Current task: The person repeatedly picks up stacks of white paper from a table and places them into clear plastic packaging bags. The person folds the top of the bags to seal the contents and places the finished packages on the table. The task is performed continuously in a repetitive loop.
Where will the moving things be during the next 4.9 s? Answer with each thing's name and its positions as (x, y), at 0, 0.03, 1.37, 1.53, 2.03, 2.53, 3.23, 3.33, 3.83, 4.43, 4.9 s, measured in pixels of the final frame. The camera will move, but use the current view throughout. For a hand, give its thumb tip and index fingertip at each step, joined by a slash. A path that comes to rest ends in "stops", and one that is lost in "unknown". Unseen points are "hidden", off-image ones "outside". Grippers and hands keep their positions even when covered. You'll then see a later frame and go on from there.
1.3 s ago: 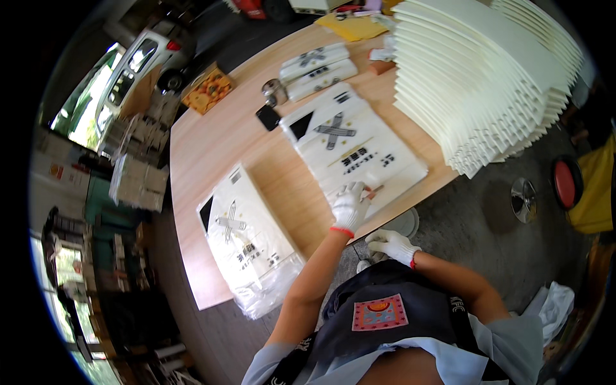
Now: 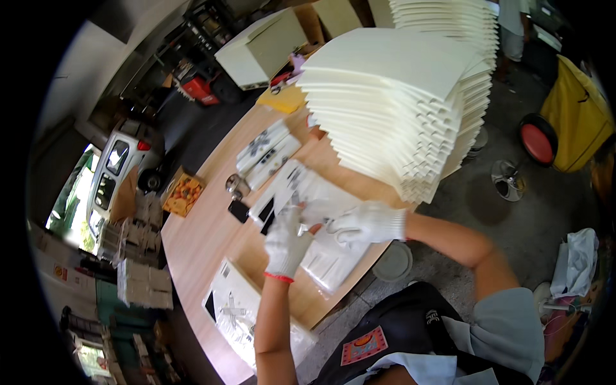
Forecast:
clear printed plastic bag: (310, 210) (316, 207) (299, 246) (299, 246) (319, 237) (320, 225) (316, 254) (328, 262) (342, 268) (335, 254) (232, 313)
bundle of white paper sheets: (390, 58) (390, 58) (402, 143) (404, 199) (386, 246) (371, 240) (339, 257) (342, 264) (343, 266) (334, 250) (229, 310)
left hand: (320, 220)/(312, 202) (315, 215)/(304, 196) (420, 257)/(396, 217) (353, 242)/(318, 221) (370, 272)/(380, 259) (356, 288)/(363, 280) (371, 280)/(373, 273) (365, 294)/(365, 288) (364, 337)/(359, 338) (347, 304)/(348, 304) (240, 364)/(242, 362)
right hand: (344, 229)/(337, 222) (359, 224)/(351, 215) (413, 215)/(413, 205) (430, 241)/(428, 226) (399, 244)/(393, 242) (382, 228)/(370, 226) (379, 264)/(378, 242) (390, 252)/(390, 234) (421, 303)/(422, 297) (400, 257)/(399, 256) (285, 315)/(290, 315)

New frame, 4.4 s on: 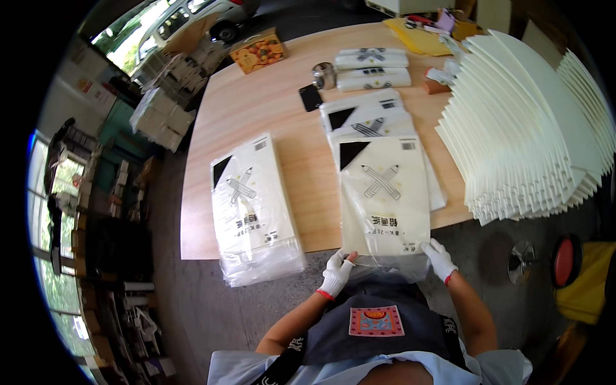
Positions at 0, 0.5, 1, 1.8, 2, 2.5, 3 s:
clear printed plastic bag: (383, 201) (242, 189) (241, 205) stops
bundle of white paper sheets: (383, 196) (242, 185) (240, 202) stops
left hand: (354, 252)/(352, 252) (213, 244)/(216, 243) (183, 329)/(209, 338) unknown
right hand: (424, 246)/(422, 244) (292, 222)/(294, 224) (349, 248)/(347, 247) (388, 246)/(384, 243) stops

